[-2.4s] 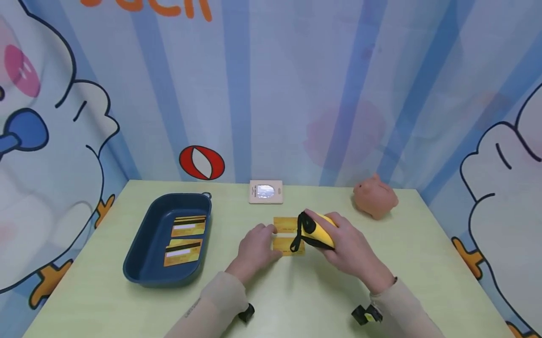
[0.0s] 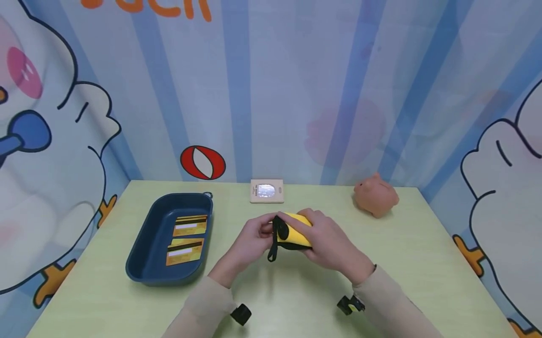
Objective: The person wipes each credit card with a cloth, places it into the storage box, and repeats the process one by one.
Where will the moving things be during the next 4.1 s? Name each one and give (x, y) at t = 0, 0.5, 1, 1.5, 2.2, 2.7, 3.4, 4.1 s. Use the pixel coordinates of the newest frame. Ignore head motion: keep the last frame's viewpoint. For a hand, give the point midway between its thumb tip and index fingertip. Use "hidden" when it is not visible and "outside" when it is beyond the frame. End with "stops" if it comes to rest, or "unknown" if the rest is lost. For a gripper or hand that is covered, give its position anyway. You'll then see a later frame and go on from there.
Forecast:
yellow cleaning cloth with black trim: (292, 231) (290, 231) (288, 229) (296, 229) (306, 229) (311, 228) (318, 229) (319, 229)
left hand: (281, 220) (283, 221) (274, 214) (270, 213) (267, 214) (265, 217) (266, 223) (268, 225)
right hand: (287, 225) (280, 228) (283, 225) (295, 223) (301, 223) (303, 223) (310, 223) (310, 222)

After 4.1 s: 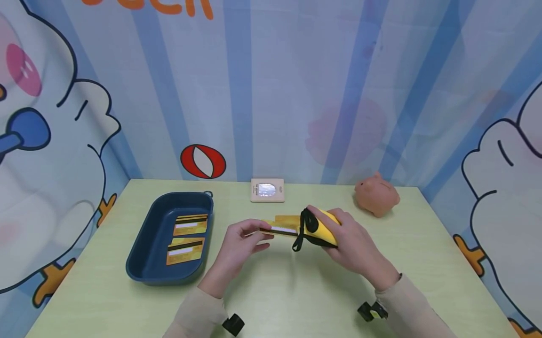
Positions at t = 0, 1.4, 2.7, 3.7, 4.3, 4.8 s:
yellow cleaning cloth with black trim: (320, 228) (288, 233) (284, 231) (303, 230) (316, 231) (321, 233)
gold credit card: (279, 230) hidden hidden (274, 229) (239, 220) (193, 215)
left hand: (269, 224) (274, 221) (271, 219) (261, 219) (228, 208) (185, 202)
right hand: (311, 222) (282, 228) (282, 224) (300, 224) (312, 224) (316, 226)

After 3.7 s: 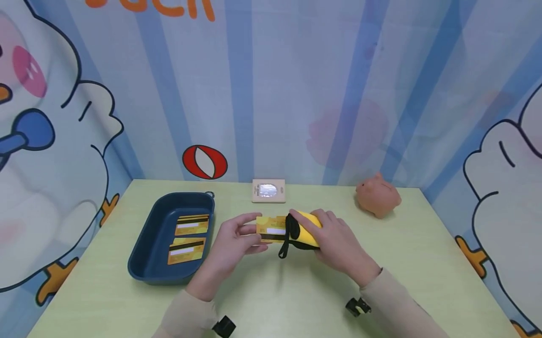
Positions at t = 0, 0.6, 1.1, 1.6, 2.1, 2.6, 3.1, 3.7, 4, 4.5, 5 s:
yellow cleaning cloth with black trim: (304, 231) (317, 232) (322, 234) (320, 234) (320, 235) (321, 235) (321, 235) (322, 235) (322, 236) (324, 235) (325, 233)
gold credit card: (274, 229) (240, 220) (194, 215) (183, 241) (182, 257) (182, 263) (183, 264) (186, 261) (191, 260) (180, 266) (180, 266)
left hand: (261, 219) (229, 208) (186, 202) (178, 226) (178, 242) (181, 248) (188, 248) (195, 248) (197, 253) (210, 234) (262, 219)
right hand: (301, 225) (312, 225) (317, 227) (316, 227) (316, 227) (317, 227) stops

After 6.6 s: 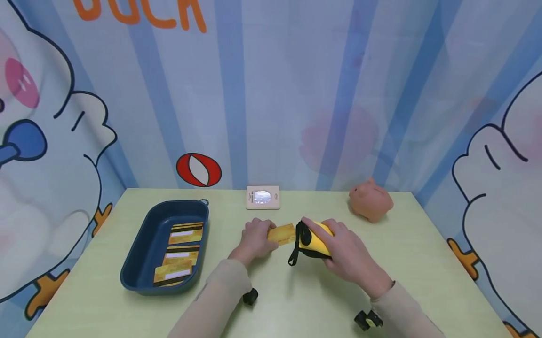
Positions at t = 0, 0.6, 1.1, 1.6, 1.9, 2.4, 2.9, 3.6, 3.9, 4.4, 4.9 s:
yellow cleaning cloth with black trim: (315, 239) (312, 241) (304, 238) (285, 236) (280, 236) (280, 236) (291, 235) (312, 230) (311, 232) (308, 233) (301, 232)
gold credit card: (282, 235) (280, 240) (278, 236) hidden hidden hidden (266, 233) (268, 234) stops
left hand: (276, 231) (275, 231) (279, 229) (276, 229) (274, 226) (268, 224) (263, 223) (260, 225) (262, 230) (263, 231) (268, 231)
right hand: (310, 232) (307, 233) (297, 231) (280, 231) (274, 233) (277, 231) (289, 230) (306, 224) (306, 225) (303, 225) (295, 225)

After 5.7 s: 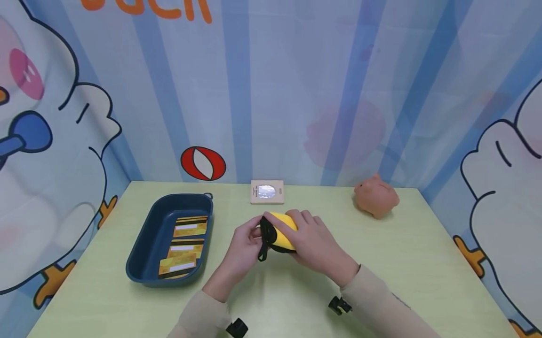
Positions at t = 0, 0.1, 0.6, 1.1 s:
yellow cleaning cloth with black trim: (279, 232) (279, 232) (290, 233) (313, 232)
gold credit card: (271, 230) (270, 230) (267, 230) (239, 221)
left hand: (271, 219) (270, 220) (264, 220) (231, 211)
right hand: (275, 228) (277, 226) (289, 226) (310, 225)

